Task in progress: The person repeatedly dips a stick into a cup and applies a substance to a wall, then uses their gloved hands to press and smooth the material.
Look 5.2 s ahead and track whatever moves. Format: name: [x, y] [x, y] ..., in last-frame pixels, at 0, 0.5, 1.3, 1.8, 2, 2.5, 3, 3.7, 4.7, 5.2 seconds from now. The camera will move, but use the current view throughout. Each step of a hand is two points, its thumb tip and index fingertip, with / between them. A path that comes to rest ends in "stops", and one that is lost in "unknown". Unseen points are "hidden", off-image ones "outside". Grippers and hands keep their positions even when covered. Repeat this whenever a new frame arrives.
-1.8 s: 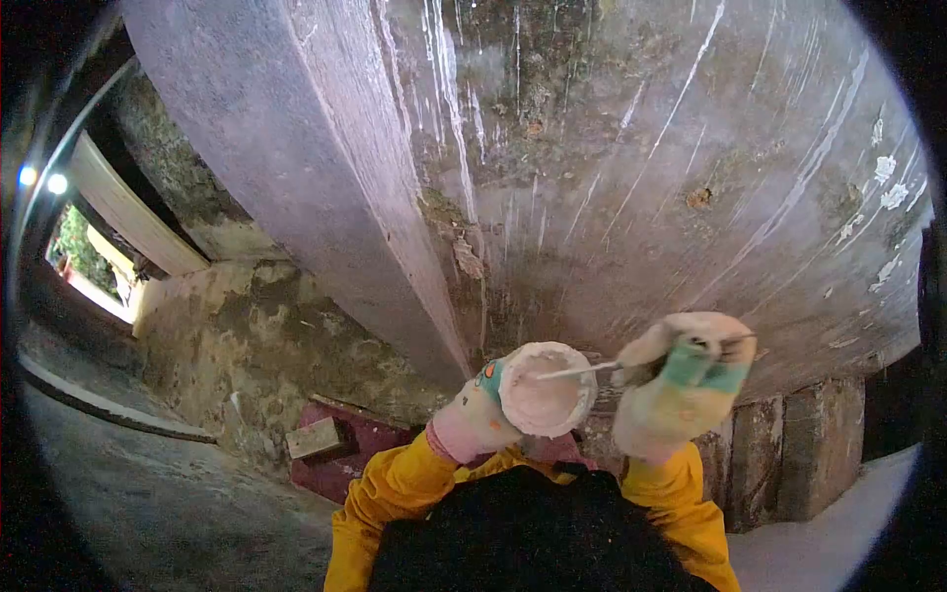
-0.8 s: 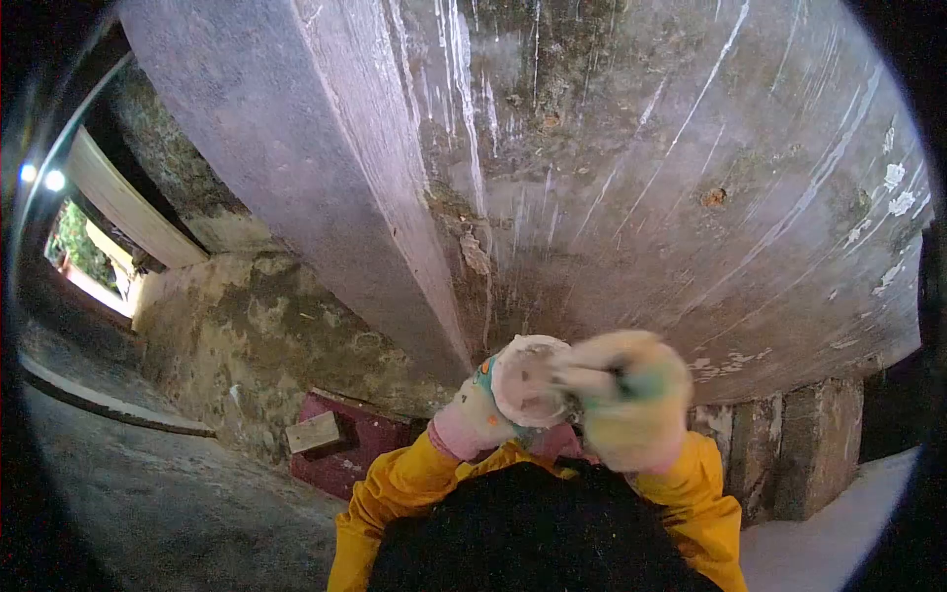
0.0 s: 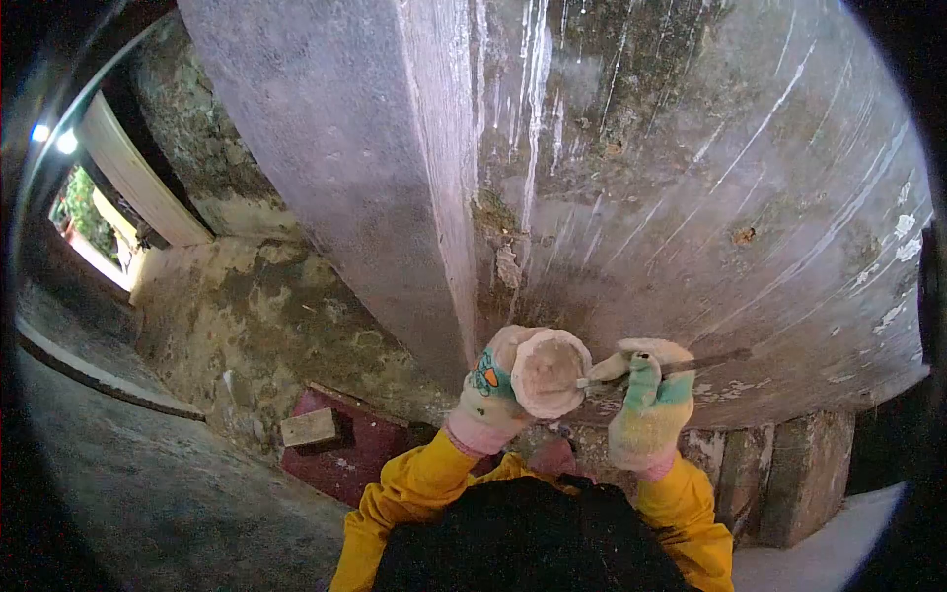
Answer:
small paste-coated cup: [550, 373] [535, 357] [510, 324] [507, 299] [503, 293] [500, 297] [503, 312] [515, 349] [515, 360] [522, 351]
thin flat stick: [645, 373] [617, 357] [599, 236] [625, 168] [641, 170] [624, 193] [643, 259] [595, 332] [609, 374] [631, 363]
left hand: [558, 381]/[548, 341] [492, 327]/[526, 323] [536, 337]/[503, 299] [541, 311]/[515, 279] [534, 303]/[507, 270] [537, 314]/[501, 275] [481, 303]/[505, 280] [516, 338]/[529, 321] [475, 333]/[509, 332] [500, 336]/[503, 312]
right hand: [648, 357]/[636, 346] [679, 335]/[665, 325] [644, 224]/[632, 219] [625, 142]/[626, 136] [634, 140]/[634, 140] [640, 166]/[639, 166] [678, 228]/[673, 221] [562, 362]/[553, 325] [635, 361]/[627, 353] [690, 358]/[680, 335]

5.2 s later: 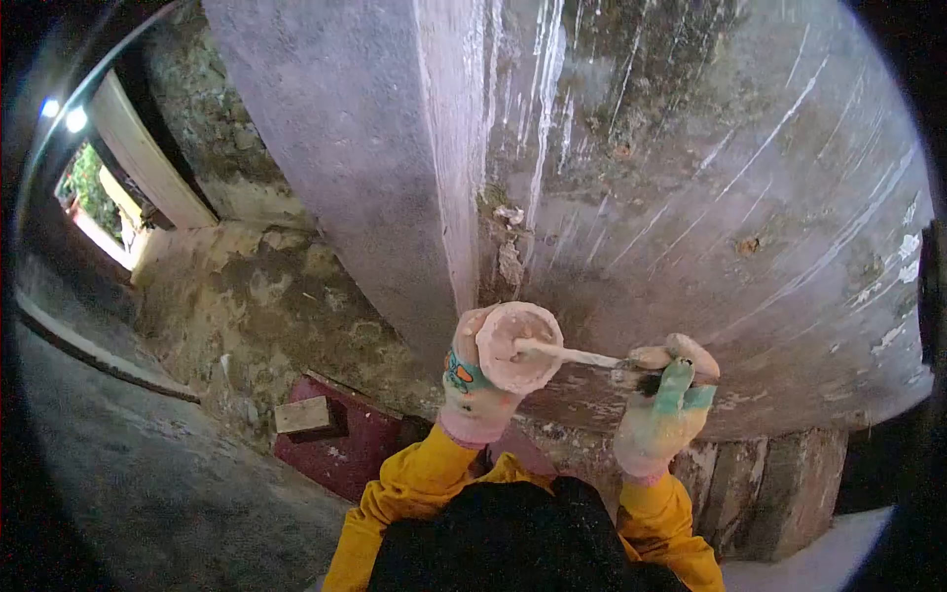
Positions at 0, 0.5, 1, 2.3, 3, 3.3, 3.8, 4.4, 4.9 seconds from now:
small paste-coated cup: [519, 348] [508, 302] [506, 286] [515, 271] stops
thin flat stick: [627, 366] [604, 245] [615, 225] [626, 219] [632, 204] [632, 212] [640, 215] [635, 228] [620, 263]
left hand: [497, 331]/[502, 308] [550, 313]/[501, 279] [546, 301]/[494, 260] [533, 293]/[536, 259] [545, 288]/[531, 246] [552, 283]/[496, 244] [539, 294]/[530, 253] [539, 289]/[526, 245] [541, 289]/[521, 245]
right hand: [686, 364]/[677, 341] [641, 232]/[630, 225] [641, 210]/[642, 205] [649, 193]/[644, 188] [648, 181]/[647, 175] [648, 188]/[645, 180] [655, 190]/[654, 183] [645, 218]/[655, 204] [617, 267]/[616, 246]

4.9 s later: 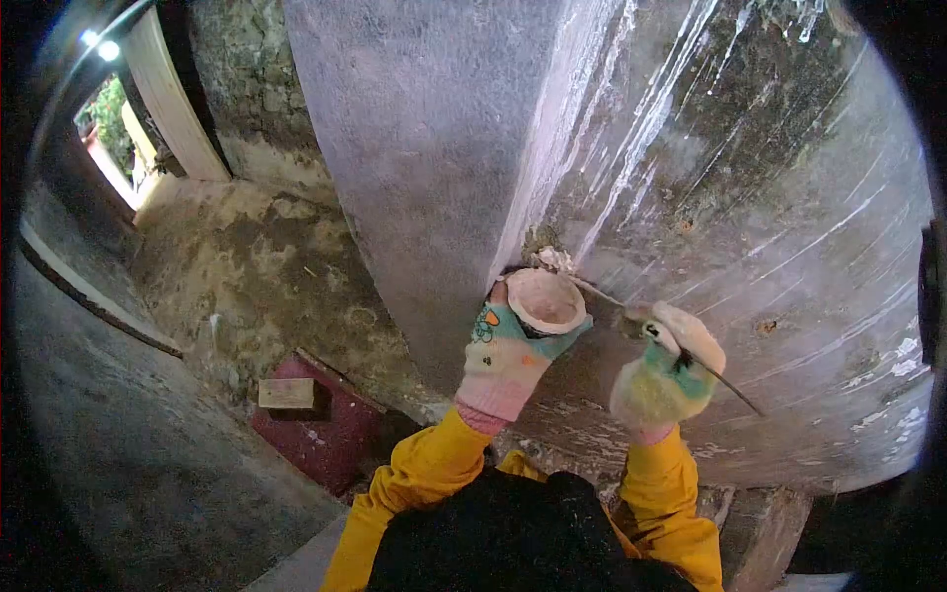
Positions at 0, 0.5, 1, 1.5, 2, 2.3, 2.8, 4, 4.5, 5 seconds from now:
small paste-coated cup: [546, 302] [547, 301] [547, 300] [548, 301] [546, 303] [548, 302] [545, 305] [554, 343] [567, 386] [542, 388]
thin flat stick: [660, 333] [656, 337] [658, 350] [672, 317] [676, 305] [680, 312] [685, 314] [684, 361] [671, 382] [615, 399]
left hand: [566, 329]/[556, 282] [554, 334]/[567, 295] [565, 330]/[542, 285] [530, 352]/[524, 316] [567, 336]/[521, 281] [561, 336]/[547, 294] [555, 329]/[557, 287] [573, 349]/[556, 317] [576, 389]/[580, 357] [546, 396]/[547, 361]
right hand: [656, 336]/[660, 318] [648, 372]/[636, 325] [639, 352]/[639, 331] [685, 316]/[692, 304] [691, 301]/[692, 285] [703, 313]/[711, 299] [706, 313]/[705, 296] [700, 356]/[711, 332] [664, 375]/[670, 354] [620, 387]/[624, 368]

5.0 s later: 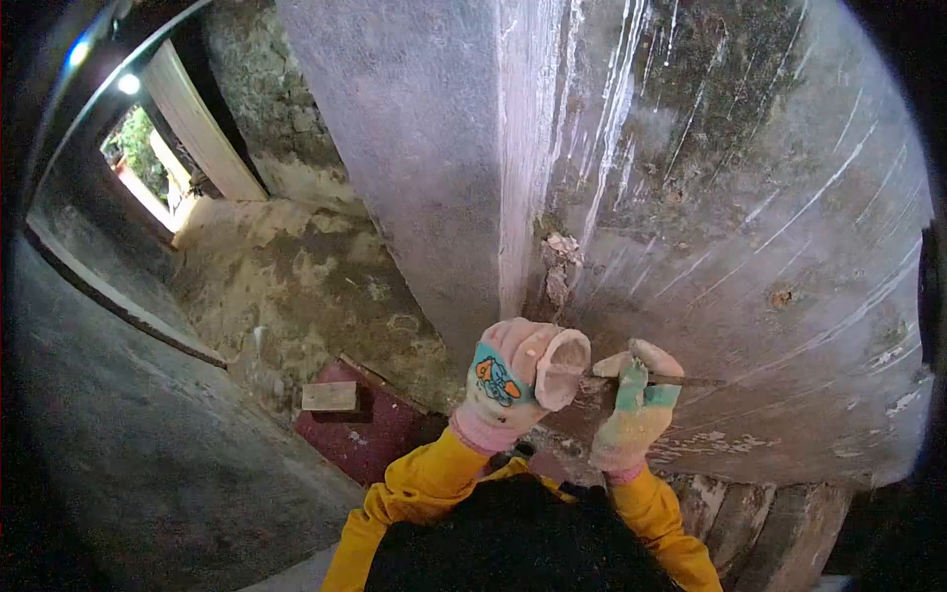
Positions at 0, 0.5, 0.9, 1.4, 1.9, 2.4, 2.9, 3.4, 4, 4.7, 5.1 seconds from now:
small paste-coated cup: [559, 369] [555, 348] [555, 320] [554, 304] [561, 297] [560, 295] [561, 295] [558, 296] [560, 307] [561, 324] [552, 332]
thin flat stick: [629, 376] [638, 372] [664, 303] [665, 261] [650, 181] [658, 164] [664, 215] [682, 227] [670, 216] [668, 222] [668, 230]
left hand: [566, 378]/[561, 341] [585, 368]/[556, 318] [583, 338]/[553, 299] [571, 324]/[555, 285] [580, 335]/[554, 287] [585, 319]/[551, 276] [574, 325]/[564, 288] [576, 321]/[558, 277] [576, 330]/[559, 288] [573, 348]/[564, 313] [567, 354]/[551, 308]
right hand: [633, 363]/[636, 345] [672, 365]/[679, 347] [695, 300]/[701, 284] [679, 246]/[687, 235] [643, 150]/[661, 130] [640, 132]/[656, 124] [674, 190]/[672, 176] [704, 200]/[699, 186] [694, 194]/[688, 181] [692, 200]/[686, 188] [684, 208]/[680, 198]

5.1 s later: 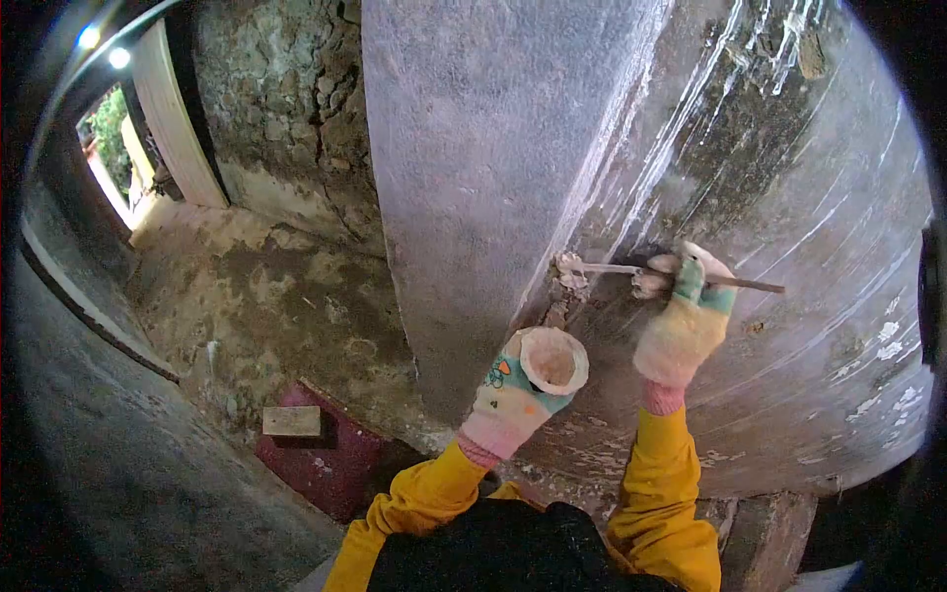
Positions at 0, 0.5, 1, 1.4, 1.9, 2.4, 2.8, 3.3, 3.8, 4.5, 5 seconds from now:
small paste-coated cup: [553, 361] [552, 364] [546, 365] [543, 370] [544, 373] [544, 393] [549, 400] [553, 388] [562, 391] [571, 412] [570, 407]
thin flat stick: [675, 274] [678, 285] [669, 287] [664, 288] [667, 297] [634, 404] [617, 408] [620, 405] [612, 404] hidden hidden
left hand: [567, 381]/[554, 339] [572, 388]/[556, 345] [564, 389]/[550, 345] [558, 391]/[547, 350] [561, 396]/[545, 353] [554, 392]/[551, 360] [558, 417]/[543, 364] [565, 403]/[547, 352] [576, 411]/[556, 358] [572, 416]/[572, 375] [562, 411]/[568, 368]
right hand: [690, 256]/[686, 247] [701, 271]/[693, 258] [696, 278]/[692, 269] [691, 284]/[688, 274] [691, 288]/[684, 277] [618, 392]/[614, 387] [623, 395]/[621, 384] [634, 390]/[638, 378] [699, 429]/[734, 416] [589, 395]/[575, 378] [605, 394]/[587, 386]

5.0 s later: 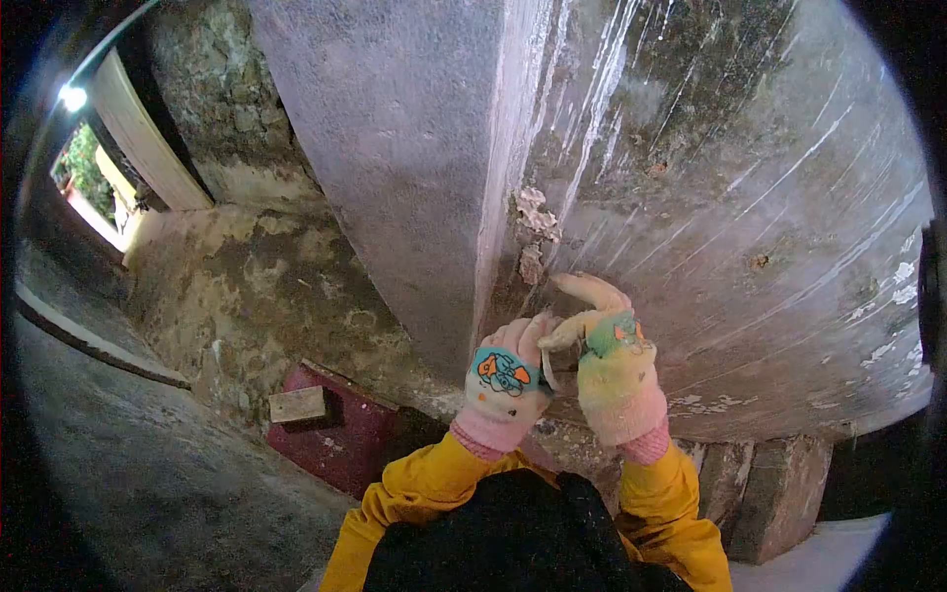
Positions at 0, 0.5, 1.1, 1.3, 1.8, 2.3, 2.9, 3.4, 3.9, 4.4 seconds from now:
small paste-coated cup: [553, 363] [531, 336] [537, 365] [543, 360] [522, 337] [528, 292] [534, 284] [526, 283] [534, 283] [525, 287]
thin flat stick: hidden [580, 347] [607, 382] [611, 385] [609, 362] [627, 275] [644, 205] [653, 182] [659, 182] [644, 180]
left hand: [547, 367]/[546, 319] [552, 353]/[531, 313] [551, 381]/[528, 325] [551, 367]/[546, 320] [551, 355]/[520, 310] [561, 308]/[515, 262] [554, 305]/[520, 262] [547, 309]/[545, 266] [533, 321]/[530, 298] [558, 299]/[514, 258]
right hand: [584, 347]/[562, 339] [595, 404]/[601, 371] [594, 386]/[591, 365] [605, 369]/[613, 349] [635, 343]/[635, 327] [657, 280]/[660, 259] [663, 184]/[663, 186] [659, 153]/[665, 146] [668, 155]/[675, 150] [661, 157]/[663, 153]

